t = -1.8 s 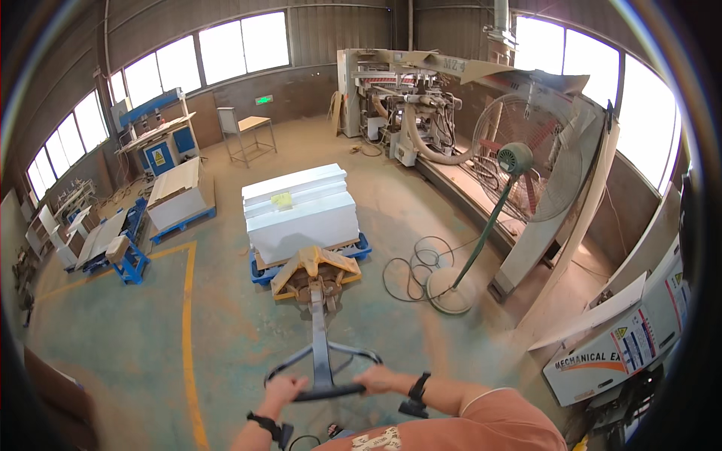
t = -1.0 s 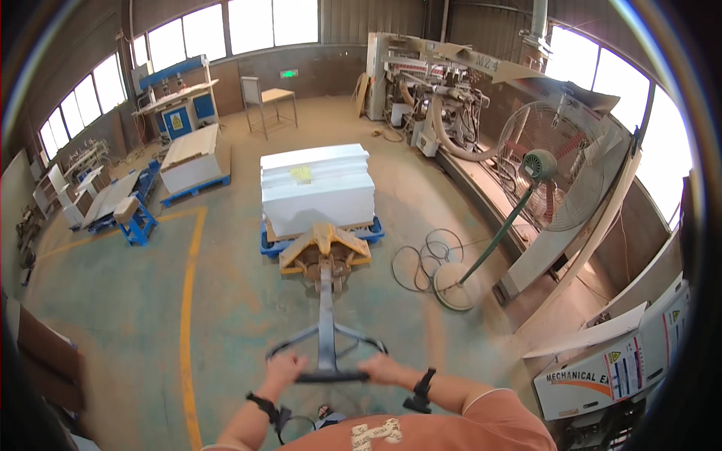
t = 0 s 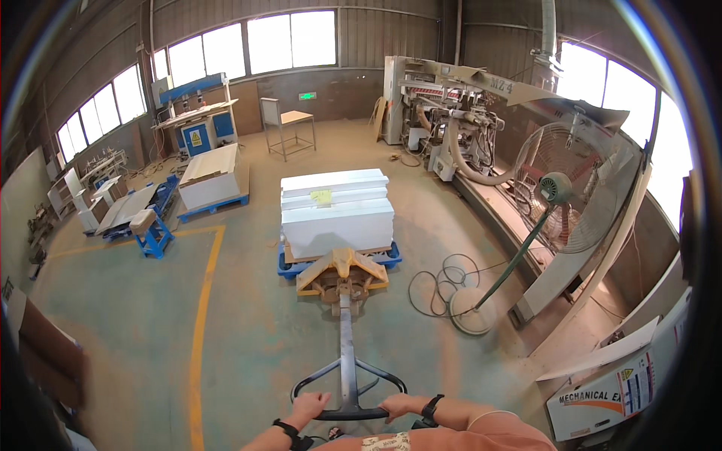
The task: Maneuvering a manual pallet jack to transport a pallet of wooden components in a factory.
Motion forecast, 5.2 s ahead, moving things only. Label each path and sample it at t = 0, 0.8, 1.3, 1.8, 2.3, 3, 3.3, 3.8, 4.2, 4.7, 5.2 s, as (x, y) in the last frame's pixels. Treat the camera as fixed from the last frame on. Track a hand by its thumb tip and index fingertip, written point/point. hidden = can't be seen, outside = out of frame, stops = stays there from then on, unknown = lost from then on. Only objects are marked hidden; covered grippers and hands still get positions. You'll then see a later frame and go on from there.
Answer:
yellow manual pallet jack with black handle: (344, 295) (341, 295) (311, 297) (317, 295) (290, 290) (261, 293) (249, 292) (201, 284) (193, 270) (224, 268) (227, 234)
blue pallet stacked with white wooden panels: (337, 213) (332, 212) (293, 222) (303, 211) (270, 210) (246, 214) (238, 211) (208, 205) (210, 194) (236, 195) (252, 181)
left hand: (329, 397)/(320, 403) (326, 405)/(315, 410) (318, 330)/(309, 336) (281, 389)/(270, 392) (268, 378)/(254, 381) (231, 343)/(229, 344) (217, 342)/(211, 343) (174, 296)/(180, 301) (196, 212)/(201, 221) (240, 211)/(236, 204) (193, 270)/(189, 257)
right hand: (387, 425)/(383, 415) (378, 434)/(372, 422) (379, 379)/(380, 366) (315, 432)/(324, 428) (299, 410)/(322, 408) (238, 377)/(261, 382) (217, 377)/(241, 385) (171, 346)/(198, 352) (215, 279)/(221, 267) (311, 245)/(310, 239) (306, 214)/(307, 212)

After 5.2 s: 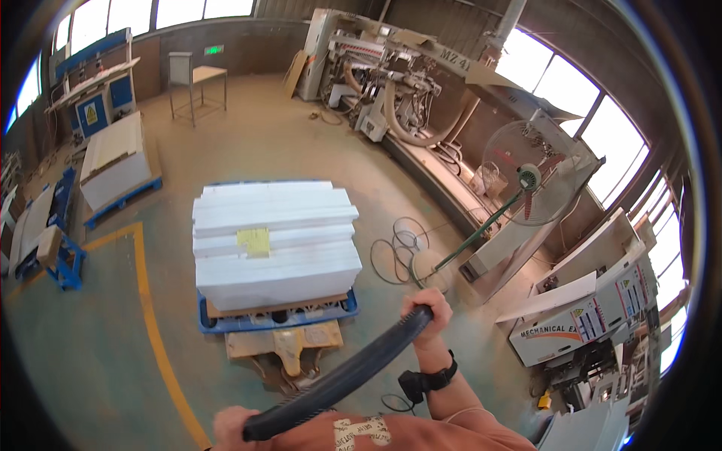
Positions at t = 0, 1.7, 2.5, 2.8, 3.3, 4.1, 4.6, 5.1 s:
yellow manual pallet jack with black handle: (293, 361) (146, 265) (128, 195) (133, 173) (145, 144) (177, 121) (193, 104) (203, 95)
blue pallet stacked with white wooden panels: (276, 248) (195, 175) (193, 139) (193, 126) (200, 109) (236, 103) (244, 91) (252, 84)
left hand: (259, 421)/(247, 413) (85, 236)/(78, 230) (86, 153)/(83, 149) (102, 129)/(98, 126) (131, 105)/(128, 102) (161, 83)/(161, 81) (180, 74)/(180, 73) (198, 64)/(198, 64)
right hand: (406, 296)/(419, 299) (161, 154)/(169, 152) (145, 126)/(148, 119) (155, 111)/(157, 104) (175, 94)/(176, 88) (198, 78)/(200, 71) (221, 67)/(224, 62) (229, 62)/(232, 57)

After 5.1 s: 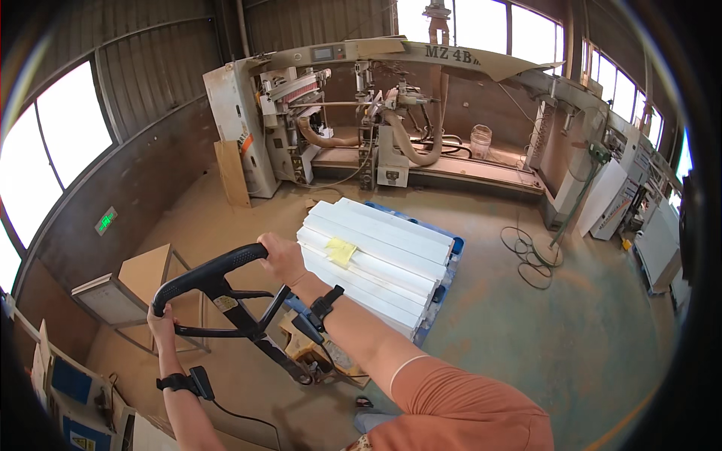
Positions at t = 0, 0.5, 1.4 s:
yellow manual pallet jack with black handle: (289, 361) (262, 305) (230, 279)
blue pallet stacked with white wooden panels: (372, 266) (349, 236) (314, 236)
left hand: (167, 303)/(164, 301) (166, 283)/(163, 282) (160, 242)/(159, 241)
right hand: (260, 258)/(263, 244) (235, 214)/(236, 204) (221, 201)/(223, 193)

